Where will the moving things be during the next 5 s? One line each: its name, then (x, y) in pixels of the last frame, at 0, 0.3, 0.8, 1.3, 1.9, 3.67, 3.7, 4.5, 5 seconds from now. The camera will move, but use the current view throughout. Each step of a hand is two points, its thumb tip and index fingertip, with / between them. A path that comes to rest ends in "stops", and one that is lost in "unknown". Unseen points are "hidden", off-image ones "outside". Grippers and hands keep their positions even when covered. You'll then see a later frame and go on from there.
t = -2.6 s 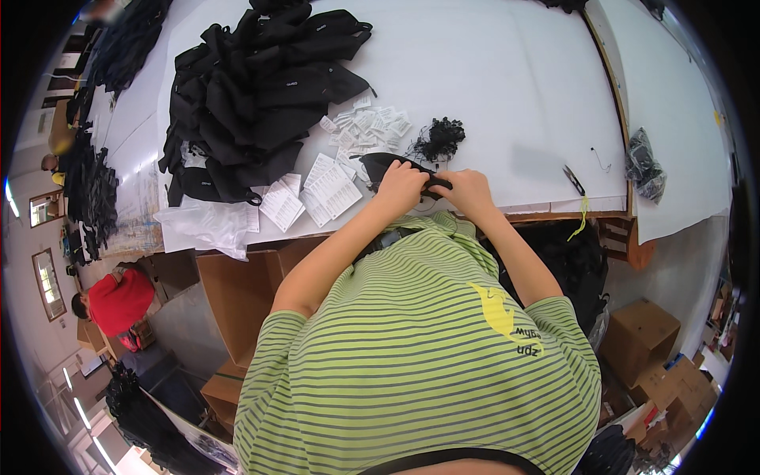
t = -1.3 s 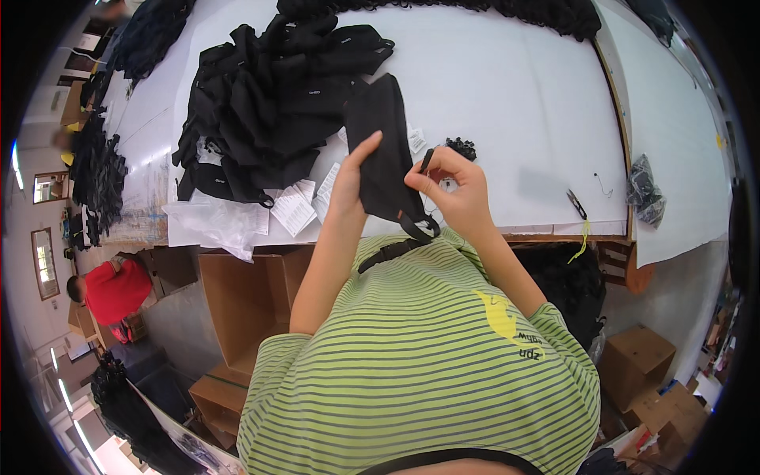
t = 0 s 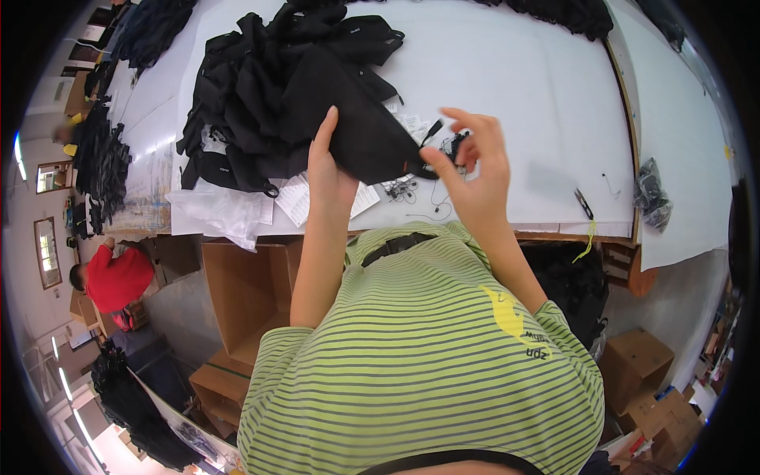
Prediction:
black zip pouch: (354, 125) (400, 133) (409, 144) (470, 76) stops
left hand: (327, 112)/(348, 102) (357, 133)/(377, 119) (360, 133)/(362, 132) (386, 174)/(378, 168) (387, 171)/(384, 165) (382, 177)/(376, 169) (382, 178)/(376, 170) (382, 169)/(378, 166) (394, 198)/(391, 197)
right hand: (417, 170)/(429, 150) (420, 166)/(435, 132) (452, 130)/(455, 125) (474, 125)/(477, 114) (433, 163)/(431, 159) (421, 188)/(412, 196) (421, 189)/(412, 196) (419, 186)/(410, 192) (400, 178)/(395, 185)

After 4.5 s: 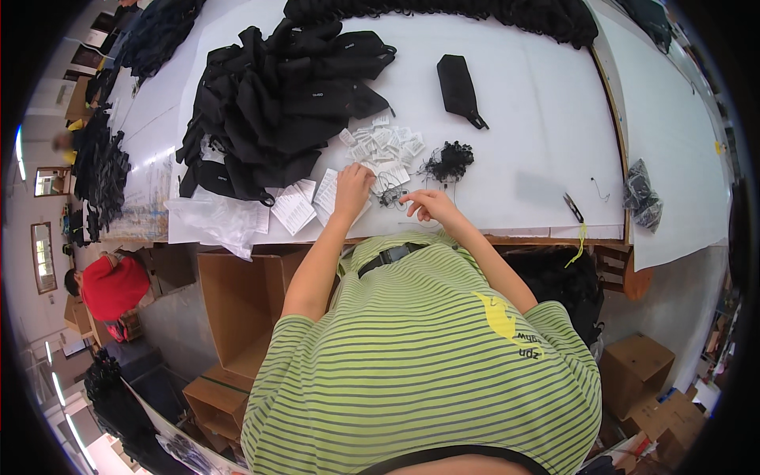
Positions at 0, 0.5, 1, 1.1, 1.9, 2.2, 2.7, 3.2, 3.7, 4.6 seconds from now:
black zip pouch: hidden hidden hidden hidden hidden hidden hidden hidden (265, 75) (400, 195)
dark paper hang tag: hidden hidden hidden (342, 196) (377, 191) (379, 194) (386, 209) (382, 169) (410, 178) hidden
thin black tag string: hidden (388, 190) (423, 171) (423, 172) (395, 184) (392, 178) (396, 181) (400, 163) (425, 179) hidden
left hand: (374, 180)/(370, 176) (386, 206)/(383, 205) (377, 219)/(375, 209) (354, 200)/(345, 186) (386, 187)/(378, 185) (388, 192)/(383, 189) (383, 181)/(395, 186) (363, 126)/(360, 127) (262, 83)/(260, 64) (404, 193)/(405, 184)
right hand: (410, 195)/(401, 201) (391, 186)/(386, 194) (434, 155)/(426, 160) (432, 158)/(425, 162) (399, 186)/(402, 187) (398, 186)/(402, 186) (400, 185)/(404, 183) (398, 163)/(399, 168) (421, 176)/(421, 181) (420, 195)/(416, 185)

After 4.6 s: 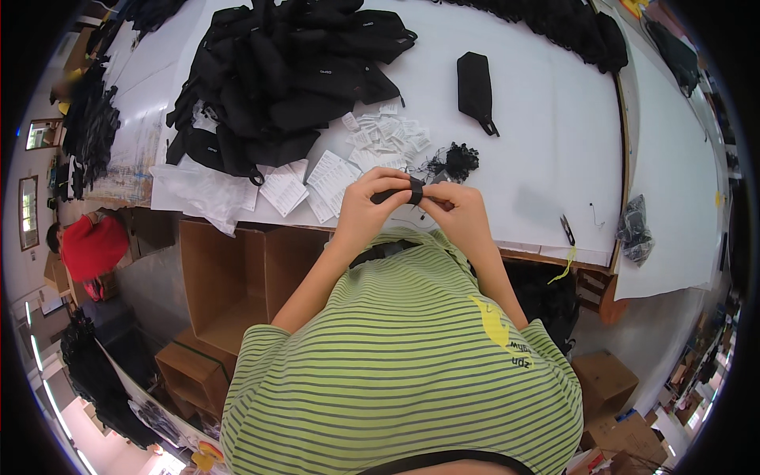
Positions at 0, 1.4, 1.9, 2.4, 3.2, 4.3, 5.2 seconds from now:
black zip pouch: (401, 197) (402, 227) (399, 226) (401, 219) (409, 210) (400, 233) (410, 215)
dark paper hang tag: hidden (421, 178) (432, 183) (445, 188) hidden (463, 141) hidden
thin black tag string: hidden (426, 200) (434, 191) (443, 180) hidden (457, 175) hidden
left hand: (406, 195)/(408, 185) (420, 208)/(413, 209) (413, 210)/(407, 207) (398, 198)/(411, 187) (383, 222)/(384, 208) (380, 240)/(390, 215) (388, 166)/(387, 158)
right hand: (422, 200)/(419, 188) (432, 187)/(432, 179) (420, 192)/(423, 183) (458, 159)/(455, 147) (447, 180)/(439, 158) (475, 140)/(464, 164) (431, 236)/(451, 227)

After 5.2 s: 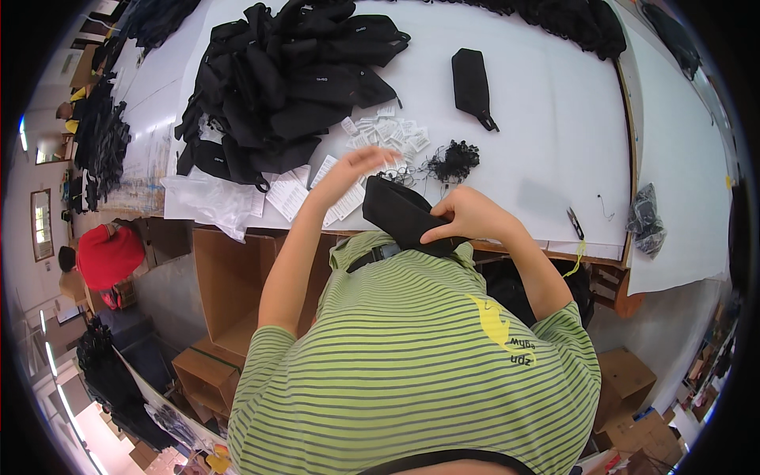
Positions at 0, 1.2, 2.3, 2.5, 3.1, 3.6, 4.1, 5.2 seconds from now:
black zip pouch: (406, 215) (371, 153) (361, 155) (361, 152) (389, 163) (484, 83) stops
left hand: (383, 168)/(383, 161) (369, 149)/(372, 139) (348, 139)/(361, 133) (333, 145)/(348, 133) (349, 164)/(344, 156) (335, 199)/(329, 186) (344, 195)/(330, 172) (402, 160)/(380, 140)
right hand: (427, 235)/(448, 225) (423, 166)/(428, 164) (409, 187)/(417, 174) (408, 189)/(418, 160) (435, 165)/(437, 153) (476, 111)/(489, 103) (448, 172)/(453, 167) (432, 137)/(428, 133)

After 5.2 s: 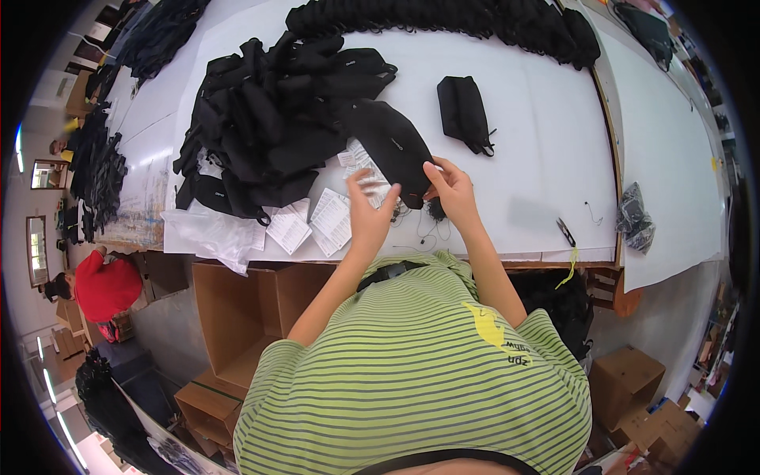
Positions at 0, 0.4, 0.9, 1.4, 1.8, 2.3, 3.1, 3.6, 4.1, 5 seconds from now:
black zip pouch: (392, 145) (399, 181) (490, 189) stops
black zip pouch: hidden hidden hidden hidden hidden hidden (338, 120) (338, 120) (346, 131) (378, 218)
dark paper hang tag: hidden hidden (338, 214) (338, 214) (345, 212) (372, 227) (383, 245) (394, 185) (405, 197) (406, 222)
thin black tag string: hidden hidden hidden hidden (400, 209) (392, 215) (386, 216) (409, 186) (416, 205) hidden
left hand: (400, 189)/(379, 171) (354, 202)/(335, 169) (340, 231)/(318, 210) (334, 220)/(320, 214) (351, 215)/(341, 208) (381, 226)/(376, 216) (376, 214)/(382, 219) (357, 139)/(350, 142) (347, 165)/(346, 161) (371, 228)/(361, 230)
right hand: (427, 165)/(423, 161) (435, 184)/(426, 193) (502, 207)/(510, 202) (404, 246)/(406, 238) (399, 212)/(402, 213) (395, 220)/(399, 215) (393, 221)/(396, 216) (403, 184)/(401, 191) (413, 201)/(413, 203) (397, 209)/(406, 207)

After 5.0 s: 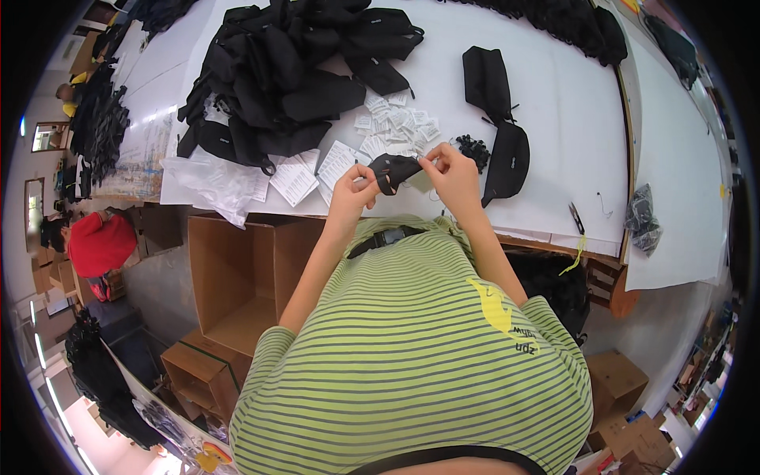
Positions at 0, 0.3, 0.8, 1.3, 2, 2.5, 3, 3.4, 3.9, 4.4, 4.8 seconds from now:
black zip pouch: (393, 171) (396, 171) (392, 175) (396, 163) (386, 181) (397, 188) (398, 186) (398, 187) (399, 187) (396, 192) (407, 205)
dark paper hang tag: (422, 179) (429, 166) (439, 146) (446, 162) (414, 178) (405, 208) (406, 215) (407, 216) (412, 216) hidden hidden
thin black tag string: hidden hidden hidden hidden (398, 176) (406, 188) (406, 191) (407, 193) hidden hidden hidden
left hand: (385, 181)/(374, 182) (390, 182)/(379, 184) (391, 190)/(383, 193) (392, 185)/(398, 181) (372, 178)/(372, 176) (394, 191)/(397, 190) (402, 200)/(399, 199) (402, 202)/(399, 200) (401, 200)/(396, 201) (440, 248)/(437, 243) (378, 200)/(384, 192)
right hand: (414, 164)/(423, 164) (421, 167)/(429, 167) (422, 181)/(431, 178) (411, 194)/(414, 188) (418, 185)/(419, 175) (420, 180)/(422, 176) (412, 185)/(411, 184) (411, 188)/(410, 187) (408, 191)/(412, 189) (397, 207)/(414, 198) (404, 200)/(419, 201)

